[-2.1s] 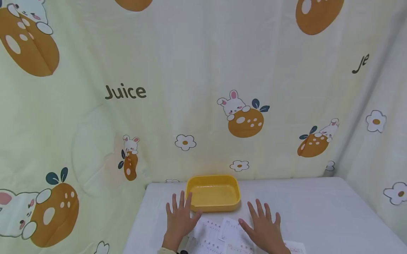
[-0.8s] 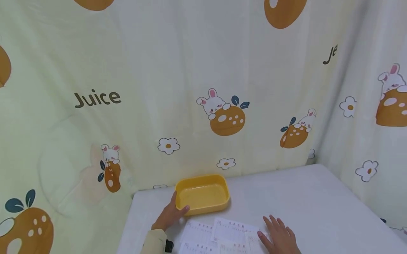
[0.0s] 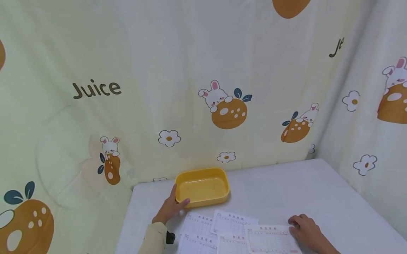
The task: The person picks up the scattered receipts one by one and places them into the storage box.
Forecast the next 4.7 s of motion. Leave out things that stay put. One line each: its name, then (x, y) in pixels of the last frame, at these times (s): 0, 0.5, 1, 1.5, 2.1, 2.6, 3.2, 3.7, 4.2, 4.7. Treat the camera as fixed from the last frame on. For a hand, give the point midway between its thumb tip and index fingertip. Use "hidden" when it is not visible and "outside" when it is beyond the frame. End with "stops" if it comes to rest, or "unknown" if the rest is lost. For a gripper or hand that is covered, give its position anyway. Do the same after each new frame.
white receipt with red print: (272, 240) (268, 239) (269, 236) (265, 223) (249, 205) (223, 185) (195, 180) (196, 184) (197, 193) (197, 193)
right hand: (293, 223) (291, 225) (292, 222) (289, 215) (276, 197) (247, 175) (216, 166) (215, 169) (217, 169) (224, 169)

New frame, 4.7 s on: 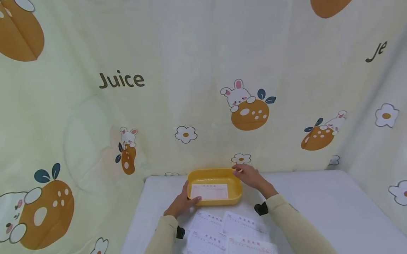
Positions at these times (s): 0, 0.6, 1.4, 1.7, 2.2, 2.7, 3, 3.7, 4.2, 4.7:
white receipt with dark print: (245, 227) (245, 227) (245, 227) (245, 227) (245, 227) (250, 227) (250, 224) (245, 206) (235, 195) (219, 190)
right hand: (238, 170) (252, 181) (271, 218) (269, 222) (268, 221) (269, 221) (271, 216) (268, 196) (257, 186) (239, 179)

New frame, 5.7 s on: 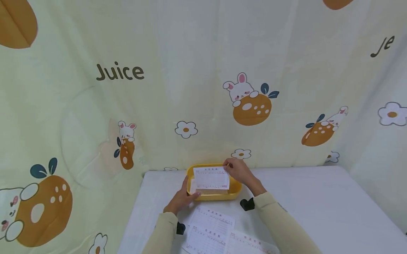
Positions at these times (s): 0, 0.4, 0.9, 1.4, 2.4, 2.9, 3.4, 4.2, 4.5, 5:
white receipt with dark print: (211, 179) (210, 184) (212, 189) stops
white receipt with red print: (252, 245) (252, 245) (252, 245) (252, 245) (252, 245) (251, 243) (250, 242) (249, 235) (247, 228) (243, 203)
right hand: (229, 166) (225, 167) (229, 166) (237, 175) (274, 239) unknown

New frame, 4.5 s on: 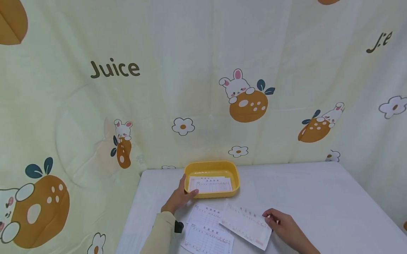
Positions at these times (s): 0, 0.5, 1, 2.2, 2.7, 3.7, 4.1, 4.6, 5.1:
white receipt with red print: (245, 225) (241, 200) (232, 172) (214, 158) (210, 169) (201, 178) stops
right hand: (268, 215) (264, 191) (254, 162) (236, 152) (231, 160) (232, 163) (233, 187) (235, 217) (233, 230)

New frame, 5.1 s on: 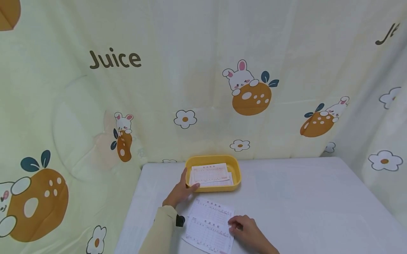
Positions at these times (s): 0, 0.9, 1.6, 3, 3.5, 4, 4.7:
white receipt with dark print: (208, 235) (210, 234) (212, 231) (225, 181) (222, 163) (217, 150) (211, 156)
right hand: (234, 224) (235, 227) (238, 222) (249, 177) (246, 159) (241, 147) (234, 151)

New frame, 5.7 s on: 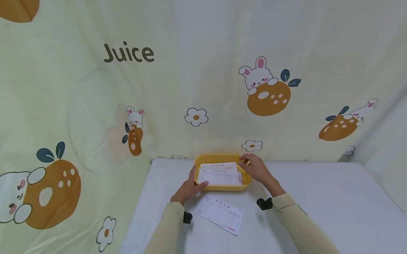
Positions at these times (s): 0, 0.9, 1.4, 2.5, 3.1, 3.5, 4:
white receipt with dark print: (219, 214) (219, 214) (219, 214) (221, 213) (225, 211) (231, 208) (240, 208)
right hand: (244, 161) (246, 181) (244, 200) (246, 208) (248, 206) (253, 201) (262, 201)

